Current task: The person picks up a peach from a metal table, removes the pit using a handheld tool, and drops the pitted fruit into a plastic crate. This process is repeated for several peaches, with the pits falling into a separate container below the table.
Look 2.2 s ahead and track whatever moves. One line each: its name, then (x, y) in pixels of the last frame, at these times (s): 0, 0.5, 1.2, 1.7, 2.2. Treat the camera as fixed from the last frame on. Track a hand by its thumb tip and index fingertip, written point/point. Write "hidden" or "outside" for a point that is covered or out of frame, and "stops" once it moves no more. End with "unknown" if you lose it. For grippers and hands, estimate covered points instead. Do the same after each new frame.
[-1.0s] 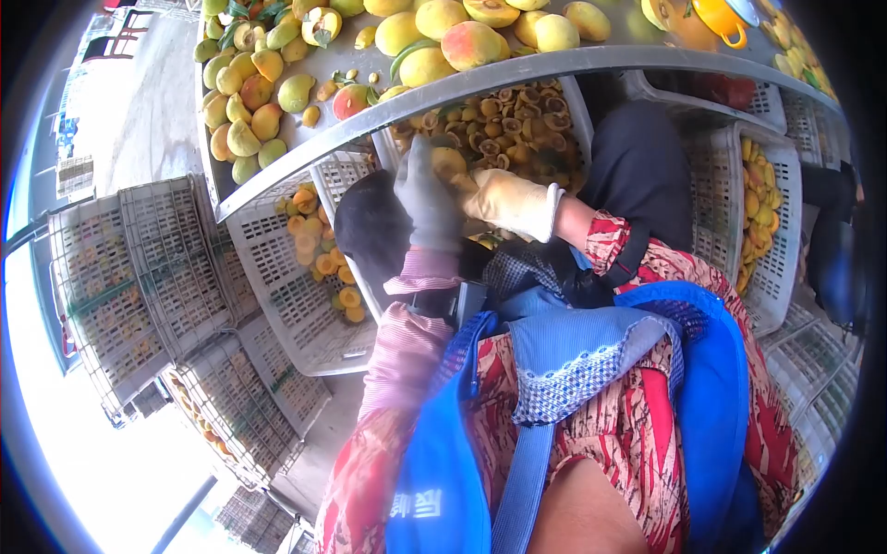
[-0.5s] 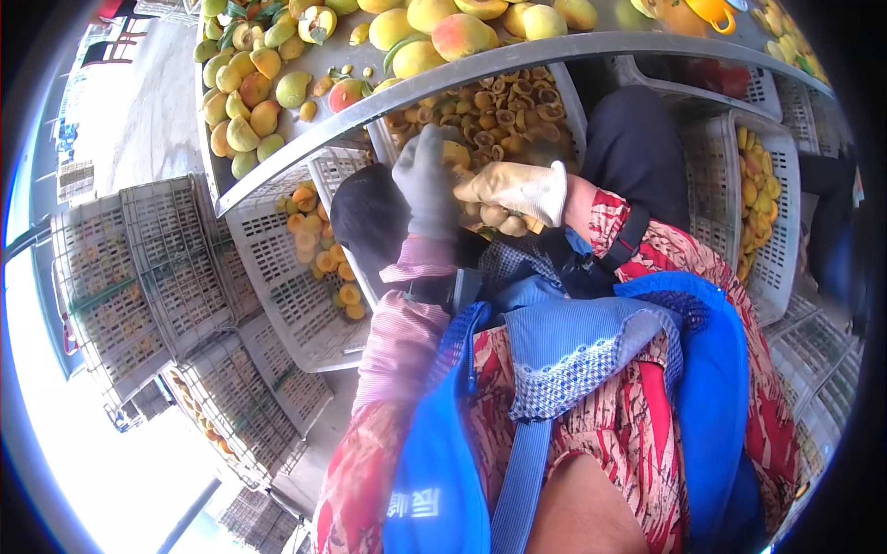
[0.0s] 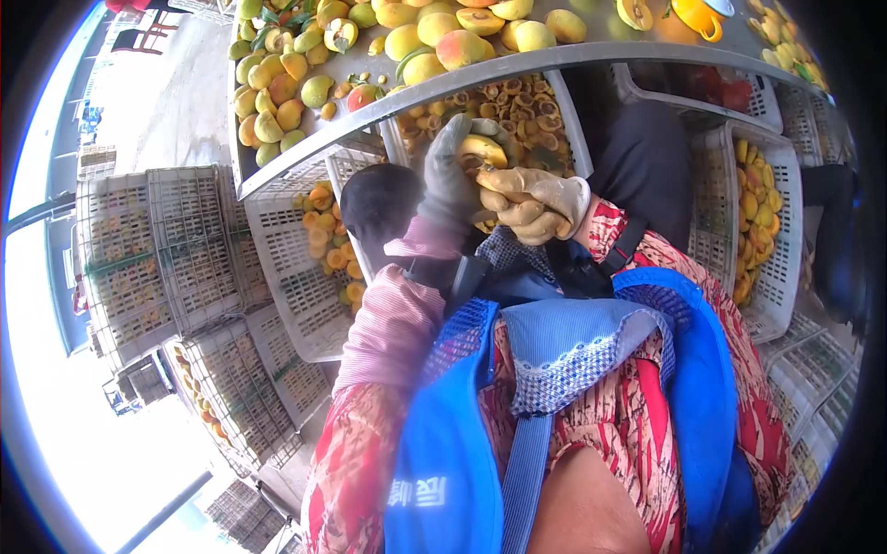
red-blushed peach half: (363, 98) (363, 98) (372, 73) (352, 73) (435, 149)
metal pitting tool: (484, 170) (491, 155) (481, 182) (462, 148) (452, 160)
left hand: (455, 118)/(490, 132) (295, 146)/(281, 144) (371, 77)/(365, 61) (342, 76)/(346, 56) (417, 135)/(431, 121)
right hand: (492, 173)/(517, 199) (492, 183)/(488, 171) (492, 197)/(489, 188) (464, 170)/(467, 173) (448, 181)/(465, 169)

